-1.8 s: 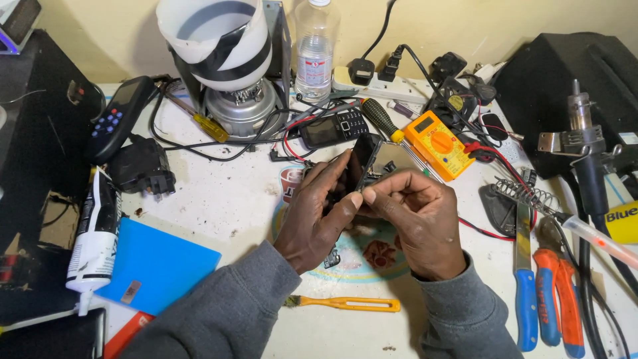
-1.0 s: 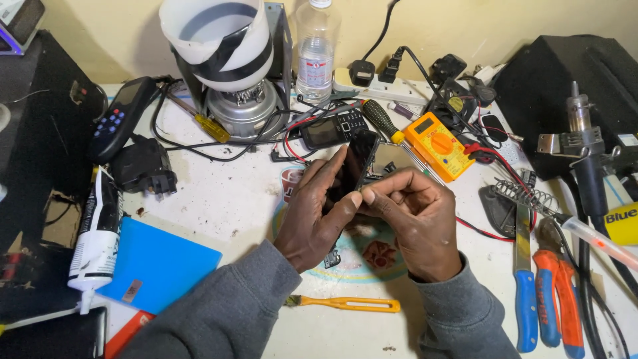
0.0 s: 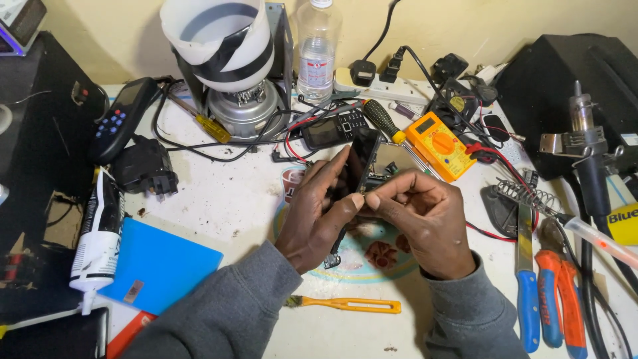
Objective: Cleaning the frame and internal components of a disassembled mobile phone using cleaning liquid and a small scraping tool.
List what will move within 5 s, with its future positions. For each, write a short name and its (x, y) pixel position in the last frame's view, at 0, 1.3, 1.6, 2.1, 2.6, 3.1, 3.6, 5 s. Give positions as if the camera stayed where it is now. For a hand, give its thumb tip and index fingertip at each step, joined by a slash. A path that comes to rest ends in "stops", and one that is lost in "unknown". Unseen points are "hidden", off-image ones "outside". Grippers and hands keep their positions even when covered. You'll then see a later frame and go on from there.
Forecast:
left hand: (356, 200)/(348, 142) (356, 183)/(366, 145) (359, 184)/(365, 142) (360, 188)/(355, 142) (362, 191)/(353, 143) (364, 190)/(354, 140) (358, 188)/(353, 144) (352, 194)/(361, 153)
right hand: (369, 196)/(376, 194) (381, 186)/(380, 175) (381, 185)/(380, 181) (378, 185)/(376, 191) (375, 187)/(375, 192) (376, 189)/(374, 195) (370, 193)/(371, 198) (368, 195)/(369, 194)

